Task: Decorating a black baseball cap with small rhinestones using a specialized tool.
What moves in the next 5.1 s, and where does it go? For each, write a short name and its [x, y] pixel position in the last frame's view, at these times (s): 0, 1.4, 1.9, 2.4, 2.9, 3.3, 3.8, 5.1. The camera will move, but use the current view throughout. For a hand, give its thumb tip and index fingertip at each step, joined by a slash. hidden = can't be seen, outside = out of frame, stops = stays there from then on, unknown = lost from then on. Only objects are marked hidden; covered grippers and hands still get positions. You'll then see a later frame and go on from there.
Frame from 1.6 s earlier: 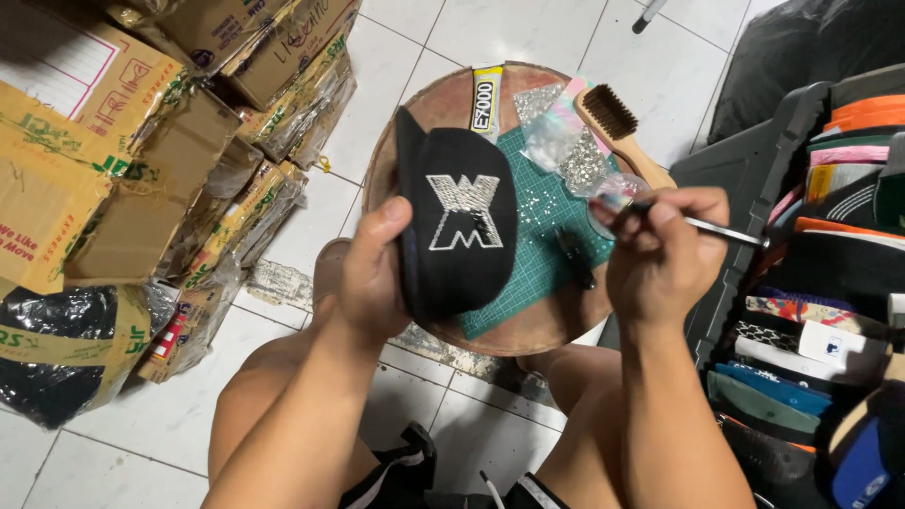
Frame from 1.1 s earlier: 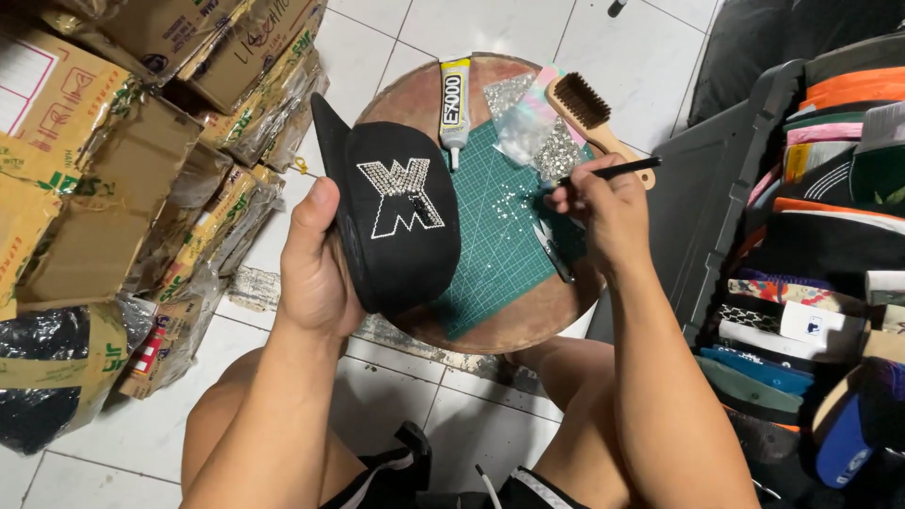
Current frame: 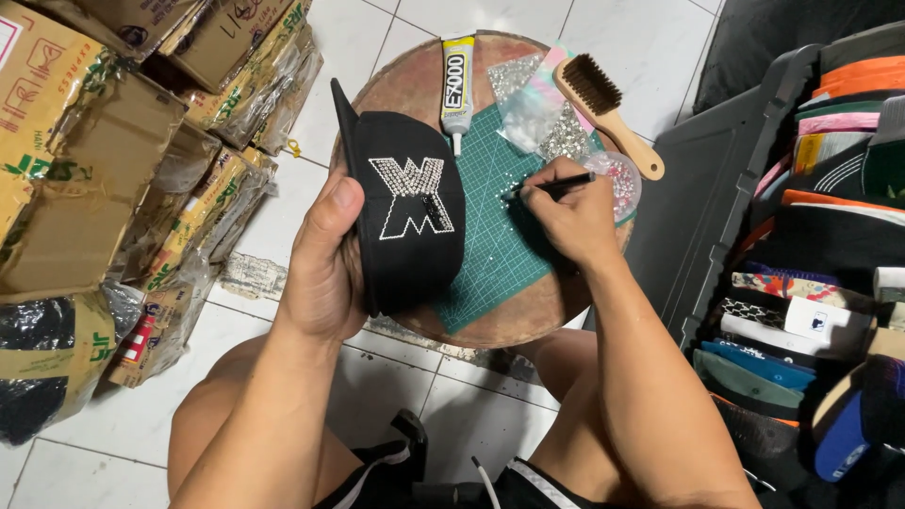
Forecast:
black baseball cap with rhinestone logo: [400, 206] [426, 228] [432, 230] [430, 228] [434, 227] [433, 224] [438, 221] [459, 185]
black rhinestone picker pen with blue tip: [553, 185] [588, 201] [562, 226] [547, 237] [544, 240] [551, 240] [569, 234] [629, 94]
left hand: [354, 183]/[384, 127] [386, 182]/[418, 159] [401, 185]/[431, 153] [413, 190]/[437, 149] [408, 192]/[430, 150] [414, 195]/[440, 145] [407, 197]/[438, 148] [375, 142]/[444, 106]
right hand: [525, 189]/[526, 183] [576, 201]/[565, 201] [523, 223]/[533, 219] [506, 227]/[516, 227] [505, 228]/[515, 230] [511, 230]/[520, 230] [521, 224]/[535, 224] [610, 78]/[609, 87]

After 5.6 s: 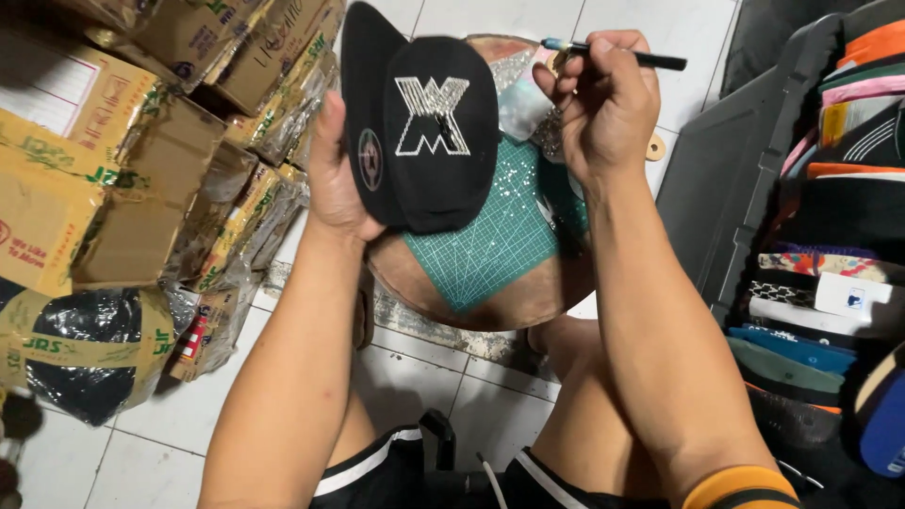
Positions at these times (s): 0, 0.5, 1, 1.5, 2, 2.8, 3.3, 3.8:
black baseball cap with rhinestone logo: [421, 124] [382, 102] [369, 106] [365, 109] [364, 109] [368, 111] [374, 112] [418, 146]
black rhinestone picker pen with blue tip: [614, 54] [621, 87] [562, 141] [562, 150] [552, 159] [546, 164] [577, 137] [569, 110]
left hand: [333, 96]/[400, 58] [269, 67]/[356, 22] [252, 66]/[341, 21] [253, 66]/[331, 22] [253, 68]/[333, 24] [263, 67]/[338, 31] [273, 68]/[359, 30] [378, 83]/[419, 58]
right hand: [597, 42]/[598, 47] [590, 86]/[595, 83] [547, 153]/[542, 146] [546, 158]/[543, 160] [536, 169]/[531, 168] [531, 176]/[525, 173] [557, 146]/[558, 145] [552, 112]/[554, 111]

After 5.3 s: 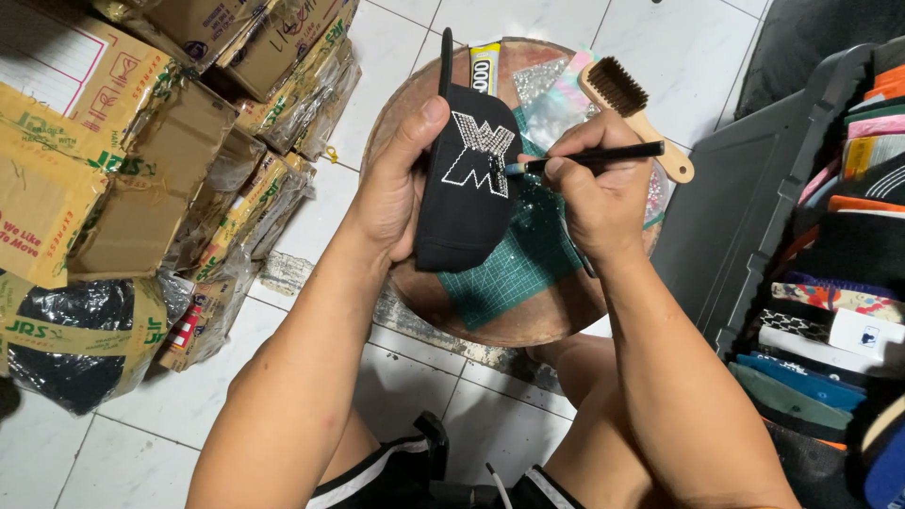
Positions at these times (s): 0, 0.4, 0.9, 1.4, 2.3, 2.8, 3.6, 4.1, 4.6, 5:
black baseball cap with rhinestone logo: [468, 168] [468, 167] [472, 163] [446, 141] [435, 141] [439, 142] [440, 143] [439, 144] [438, 144] [451, 147]
black rhinestone picker pen with blue tip: [585, 158] [581, 165] [638, 143] [657, 143] [609, 172] [597, 173] [584, 188] [580, 190] [597, 176] [631, 160]
left hand: [450, 109]/[483, 114] [446, 106]/[488, 115] [427, 111]/[469, 62] [381, 96]/[439, 81] [363, 86]/[428, 70] [370, 89]/[431, 78] [373, 91]/[435, 79] [372, 93]/[437, 84] [372, 94]/[433, 83] [391, 98]/[449, 92]
right hand: [547, 158]/[554, 155] [542, 164]/[551, 160] [610, 146]/[617, 140] [629, 149]/[634, 144] [595, 179]/[590, 174] [580, 179]/[580, 179] [566, 199]/[561, 197] [564, 201]/[558, 200] [581, 184]/[576, 184] [633, 157]/[625, 156]

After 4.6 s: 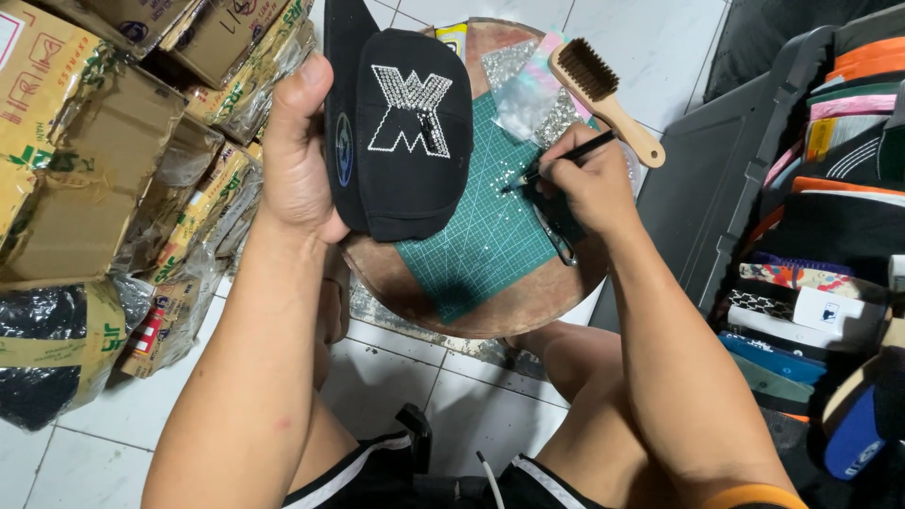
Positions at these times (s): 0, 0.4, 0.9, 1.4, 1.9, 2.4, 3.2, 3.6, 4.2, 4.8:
black baseball cap with rhinestone logo: [397, 123] [411, 127] [417, 129] [416, 131] [415, 131] [411, 131] [412, 131] [411, 131] [413, 133] [442, 155]
black rhinestone picker pen with blue tip: [568, 157] [601, 139] [597, 134] [594, 131] [575, 139] [552, 149] [547, 170] [542, 173] [583, 149] [587, 149]
left hand: [320, 67]/[389, 57] [341, 72]/[408, 67] [353, 72]/[421, 70] [355, 74]/[422, 74] [350, 74]/[419, 76] [342, 72]/[421, 49] [344, 74]/[414, 73] [345, 71]/[417, 58] [347, 72]/[421, 66] [421, 110]/[445, 100]
right hand: [552, 165]/[547, 166] [603, 136]/[595, 136] [599, 126]/[591, 142] [594, 124]/[544, 154] [533, 159]/[564, 136] [518, 163]/[530, 156] [529, 179]/[522, 177] [529, 182]/[521, 180] [559, 159]/[558, 155] [553, 149]/[554, 147]

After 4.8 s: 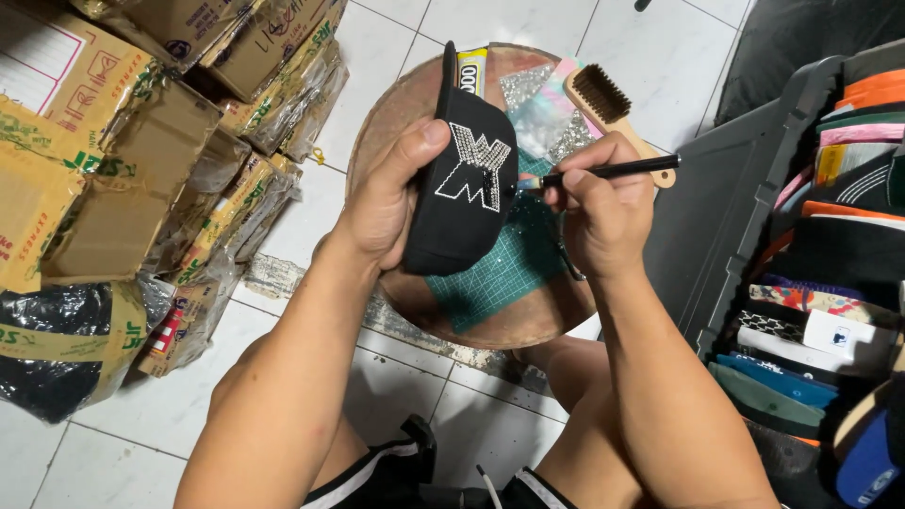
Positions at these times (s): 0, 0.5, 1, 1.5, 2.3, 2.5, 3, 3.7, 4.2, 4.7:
black baseball cap with rhinestone logo: [461, 174] [457, 179] [459, 178] [460, 177] [461, 176] [460, 175] [471, 164] [435, 137] stops
black rhinestone picker pen with blue tip: [600, 173] [574, 181] [569, 182] [570, 181] [571, 184] [571, 183] [605, 175] [634, 169] [570, 195] [570, 196]
left hand: [444, 133]/[466, 123] [457, 131]/[478, 129] [455, 130]/[474, 125] [456, 132]/[478, 122] [453, 133]/[475, 123] [453, 135]/[474, 123] [439, 135]/[473, 111] [367, 102]/[428, 79] [375, 105]/[430, 86] [378, 108]/[435, 89]
right hand: [567, 172]/[567, 170] [534, 177]/[539, 172] [530, 175]/[532, 171] [534, 173]/[536, 170] [533, 174]/[536, 173] [532, 175]/[537, 173] [569, 169]/[572, 165] [603, 176]/[602, 170] [552, 201]/[547, 199] [553, 203]/[547, 202]

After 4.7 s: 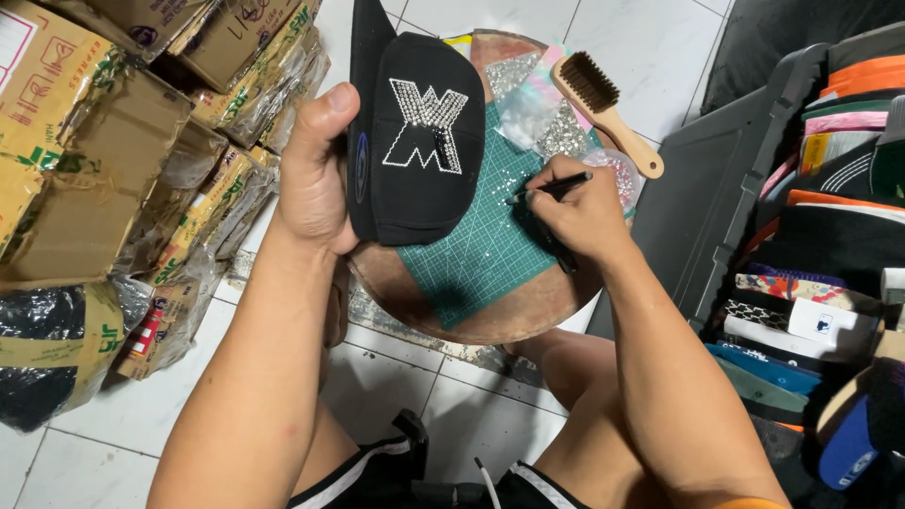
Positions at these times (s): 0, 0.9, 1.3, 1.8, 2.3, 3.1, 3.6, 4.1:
black baseball cap with rhinestone logo: [414, 131] [454, 166] [453, 167] [455, 166] [455, 165] [457, 164] [457, 164] [466, 160]
black rhinestone picker pen with blue tip: [554, 187] [591, 172] [574, 181] [568, 181] [574, 179] [571, 185] [571, 185] [581, 193]
left hand: [349, 97]/[410, 77] [439, 137]/[463, 111] [445, 136]/[465, 108] [448, 140]/[465, 107] [445, 136]/[464, 106] [441, 138]/[465, 110] [441, 138]/[465, 110] [432, 137]/[466, 103]
right hand: [537, 194]/[532, 193] [555, 171]/[563, 164] [533, 178]/[543, 176] [531, 175]/[540, 173] [536, 171]/[545, 170] [535, 177]/[546, 174] [535, 176]/[544, 177] [537, 184]/[552, 185]

